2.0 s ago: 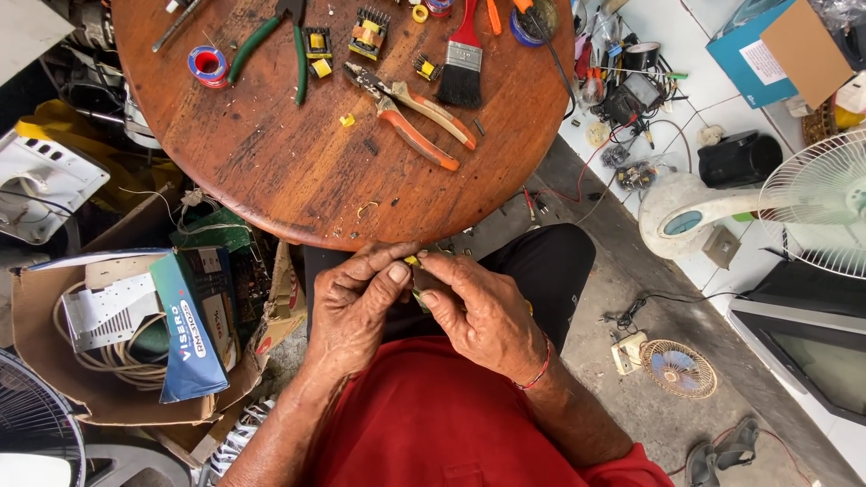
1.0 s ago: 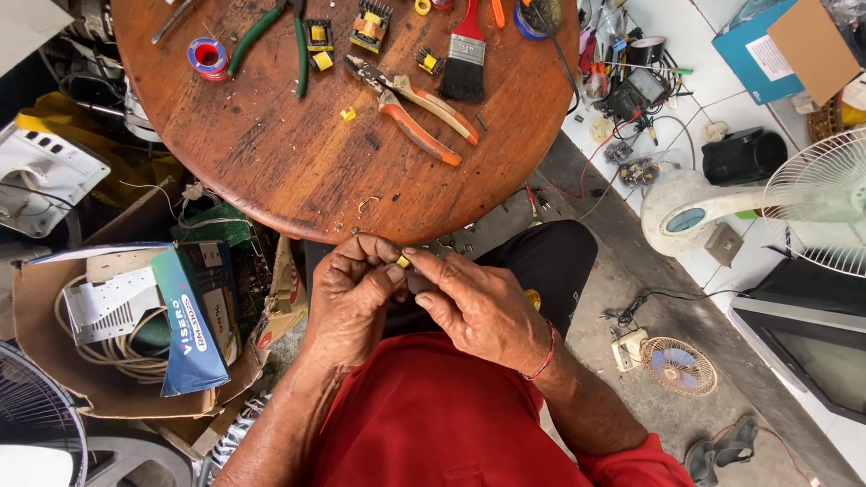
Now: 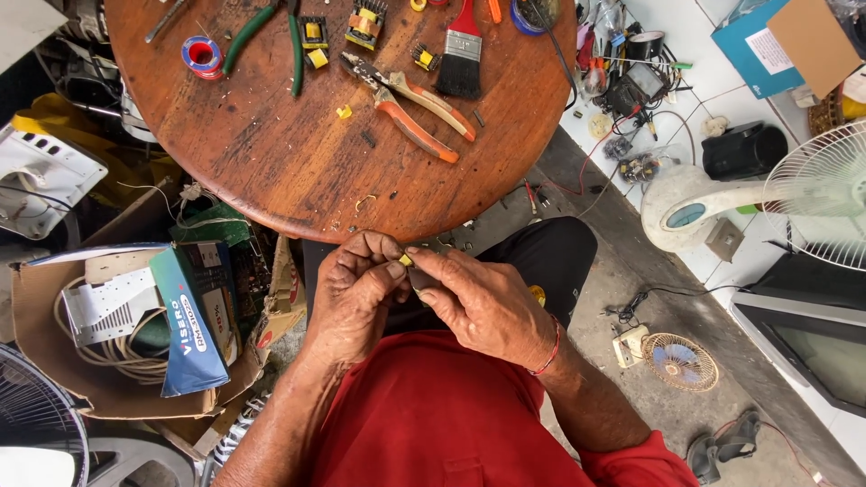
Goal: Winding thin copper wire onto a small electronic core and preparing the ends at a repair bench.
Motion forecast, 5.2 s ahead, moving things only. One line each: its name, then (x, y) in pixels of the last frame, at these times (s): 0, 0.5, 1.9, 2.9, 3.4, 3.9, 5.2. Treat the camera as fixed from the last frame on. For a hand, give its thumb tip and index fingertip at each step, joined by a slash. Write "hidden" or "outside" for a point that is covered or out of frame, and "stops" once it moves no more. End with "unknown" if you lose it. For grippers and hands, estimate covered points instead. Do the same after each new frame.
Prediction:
small transformer core bobbin: (405, 260) (406, 258) (407, 251) (408, 256) (404, 252) (414, 261) (405, 232)
yellow utility knife: (536, 295) (538, 295) hidden (441, 271) (475, 281) hidden (438, 301)
left hand: (403, 267)/(398, 259) (404, 264)/(399, 258) (408, 256)/(405, 258) (415, 265)/(414, 249) (408, 257)/(406, 243) (415, 275)/(413, 262) (404, 241)/(395, 233)
right hand: (420, 286)/(398, 245) (422, 284)/(403, 245) (427, 277)/(411, 248) (438, 273)/(417, 244) (430, 290)/(441, 225) (422, 264)/(418, 262) (437, 230)/(433, 245)

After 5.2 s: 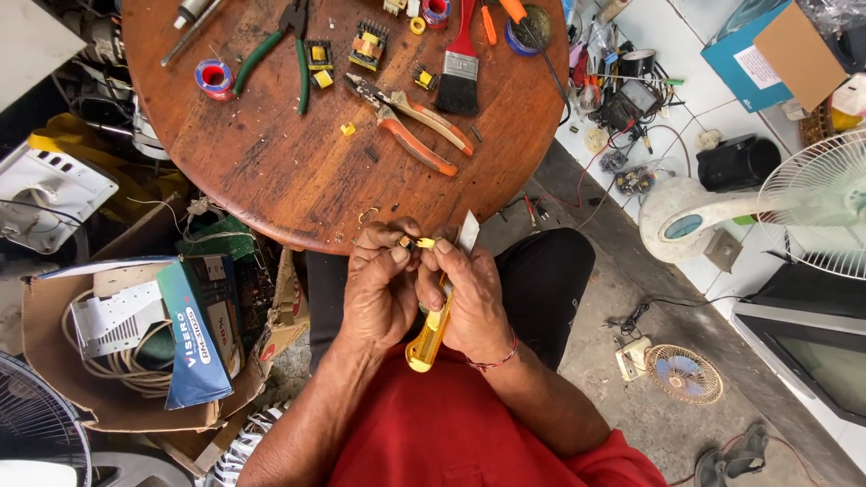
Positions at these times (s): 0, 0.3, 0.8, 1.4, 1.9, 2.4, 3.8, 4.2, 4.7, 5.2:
small transformer core bobbin: (406, 242) (405, 233) (405, 234) (400, 232) (401, 235) (405, 242) hidden (394, 257) (396, 260) (388, 274)
yellow utility knife: (438, 308) (434, 308) (442, 293) (453, 258) (446, 253) (448, 249) (428, 269) (458, 248) (443, 252) (416, 267)
strip of yellow insulating tape: (425, 242) (429, 236) (422, 236) (425, 238) (421, 240) (426, 236) (418, 250) (392, 236) (393, 240) (394, 273)
left hand: (405, 251)/(396, 243) (404, 241)/(400, 226) (410, 239)/(398, 226) (409, 239)/(392, 229) (402, 243)/(394, 240) (409, 248)/(401, 241) (409, 276)/(413, 260) (392, 269)/(399, 252) (395, 269)/(400, 252) (395, 277)/(400, 270)
right hand: (436, 240)/(433, 254) (438, 234)/(436, 247) (437, 237)/(431, 245) (420, 240)/(423, 199) (420, 239)/(411, 224) (423, 232)/(421, 227) (431, 268)/(422, 249) (438, 238)/(429, 228) (411, 259)/(408, 233) (416, 270)/(405, 262)

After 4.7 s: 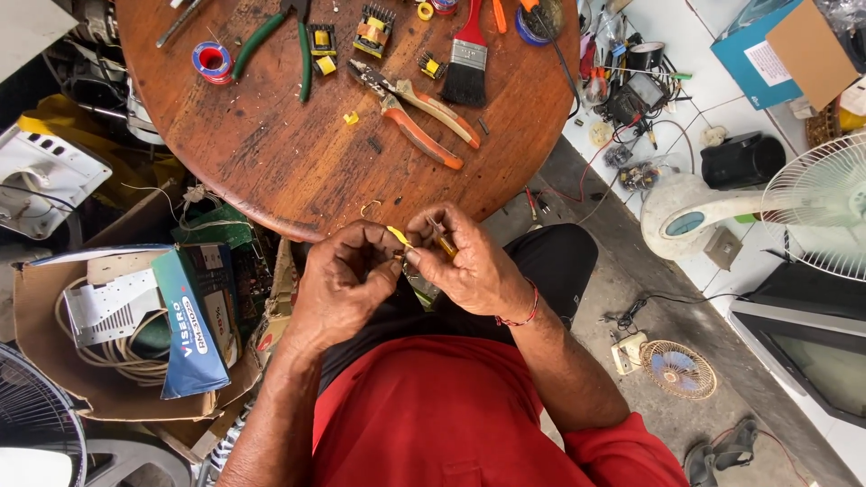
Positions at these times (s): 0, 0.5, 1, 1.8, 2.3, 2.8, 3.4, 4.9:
small transformer core bobbin: (401, 256) (391, 270) (400, 252) (376, 249) (358, 245) (365, 225) (408, 236) (437, 274)
yellow utility knife: (448, 249) (421, 264) (457, 258) (467, 219) (473, 198) (375, 165) (413, 172) (413, 172)
strip of yellow insulating tape: (398, 235) (398, 270) (407, 240) (427, 211) (385, 167) (345, 124) stops
thin copper wire: hidden hidden hidden hidden (377, 230) (397, 232) (426, 235) (451, 276)
left hand: (399, 265)/(404, 248) (398, 273)/(403, 266) (397, 254)/(401, 240) (374, 252)/(381, 239) (361, 249)/(364, 238) (367, 231)/(352, 221) (413, 247)/(401, 243) (426, 283)/(434, 276)
right hand: (415, 255)/(413, 228) (420, 267)/(410, 259) (424, 269)/(418, 248) (444, 198)/(442, 204) (374, 180)/(377, 176) (408, 154)/(390, 128) (442, 251)/(424, 245) (458, 289)/(454, 291)

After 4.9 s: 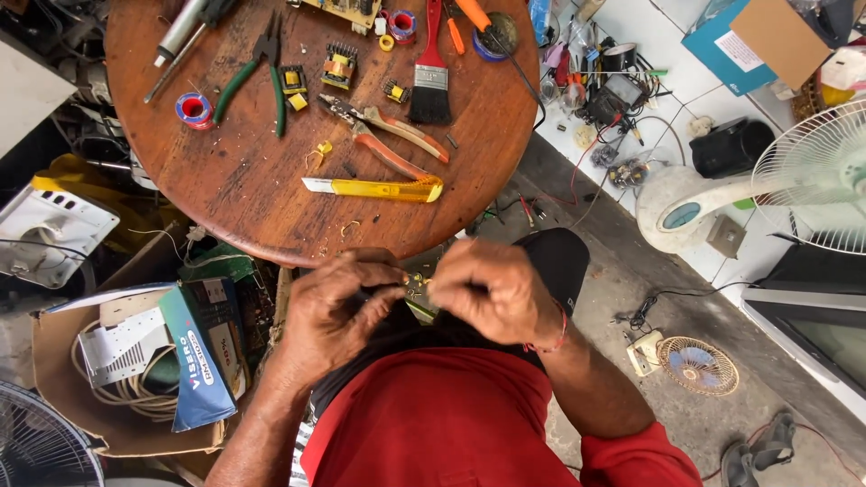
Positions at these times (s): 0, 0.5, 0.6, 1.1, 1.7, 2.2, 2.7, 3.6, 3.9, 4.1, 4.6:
small transformer core bobbin: (406, 280) (412, 283) (397, 270) (411, 279) (400, 268) (406, 269) (373, 264) (404, 279) (394, 274) (416, 288) (395, 272)
thin copper wire: (422, 281) (419, 272) (418, 270) (414, 260) hidden hidden (396, 290) (408, 269) (403, 295) hidden hidden
left hand: (396, 290)/(403, 282) (412, 296)/(411, 286) (394, 279)/(394, 272) (410, 289)/(410, 284) (400, 280)/(400, 273) (407, 279)/(397, 269) (371, 267)/(373, 237) (405, 295)/(400, 282) (390, 287)/(388, 276) (420, 301)/(415, 289) (398, 287)/(392, 273)
right hand: (432, 294)/(428, 296) (420, 252)/(412, 227) (420, 307)/(412, 298) (449, 276)/(414, 244) (470, 338)/(434, 324) (471, 280)/(459, 258) (415, 317)/(407, 320) (425, 271)/(408, 264) (405, 314)/(398, 312) (422, 264)/(406, 260) (417, 314)/(409, 319)

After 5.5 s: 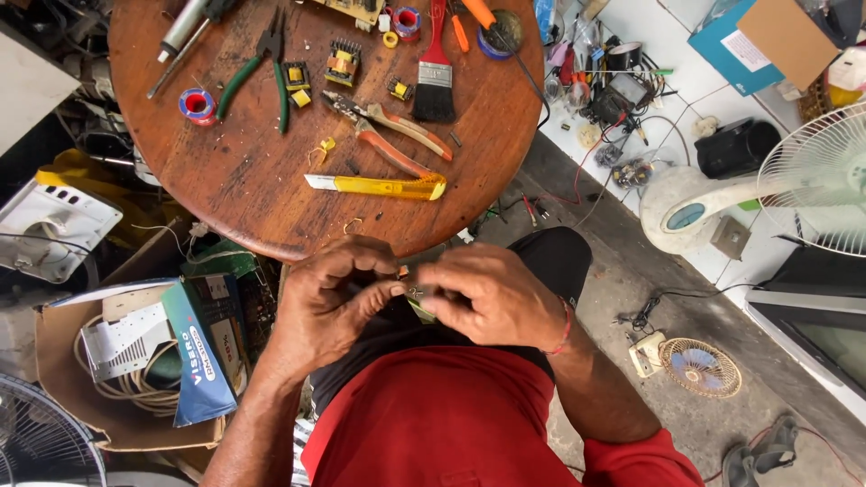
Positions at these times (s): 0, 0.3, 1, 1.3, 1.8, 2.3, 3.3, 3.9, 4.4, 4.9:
small transformer core bobbin: (402, 272) (416, 289) (417, 281) (406, 277) (401, 279) (405, 280) (404, 272) (414, 281) (419, 283) (410, 275)
thin copper wire: hidden hidden (427, 265) hidden hidden hidden (411, 293) (419, 308) (425, 318) (431, 328)
left hand: (403, 286)/(391, 274) (418, 304)/(406, 288) (416, 296)/(412, 283) (405, 291)/(400, 280) (401, 295)/(391, 280) (405, 290)/(392, 271) (403, 283)/(396, 273) (414, 289)/(409, 281) (415, 290)/(413, 280) (377, 282)/(405, 267)
right hand: (427, 297)/(406, 278) (432, 258)/(429, 250) (447, 288)/(421, 253) (440, 316)/(405, 295) (432, 284)/(415, 257) (441, 329)/(411, 296) (442, 336)/(413, 303) (435, 348)/(414, 329) (432, 287)/(422, 266) (449, 291)/(434, 281)

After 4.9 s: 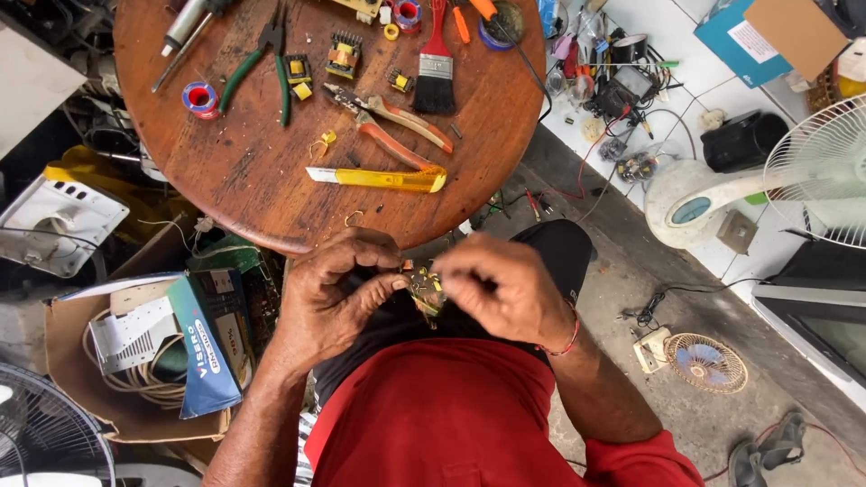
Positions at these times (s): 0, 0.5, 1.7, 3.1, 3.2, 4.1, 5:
small transformer core bobbin: (407, 265) (401, 261) (403, 264) (417, 284) (428, 292) (419, 273) (439, 287)
thin copper wire: (429, 318) (421, 320) (410, 299) (424, 272) (439, 269) (444, 282) (442, 276)
left hand: (375, 272)/(403, 257) (375, 266)/(399, 256) (404, 276)/(396, 269) (420, 296)/(412, 276) (426, 309)/(425, 290) (427, 284)/(423, 273) (445, 301)/(436, 289)
right hand: (447, 282)/(432, 271) (429, 328)/(418, 317) (422, 320)/(414, 319) (428, 252)/(420, 249) (446, 254)/(440, 247) (462, 290)/(459, 292) (450, 280)/(451, 285)

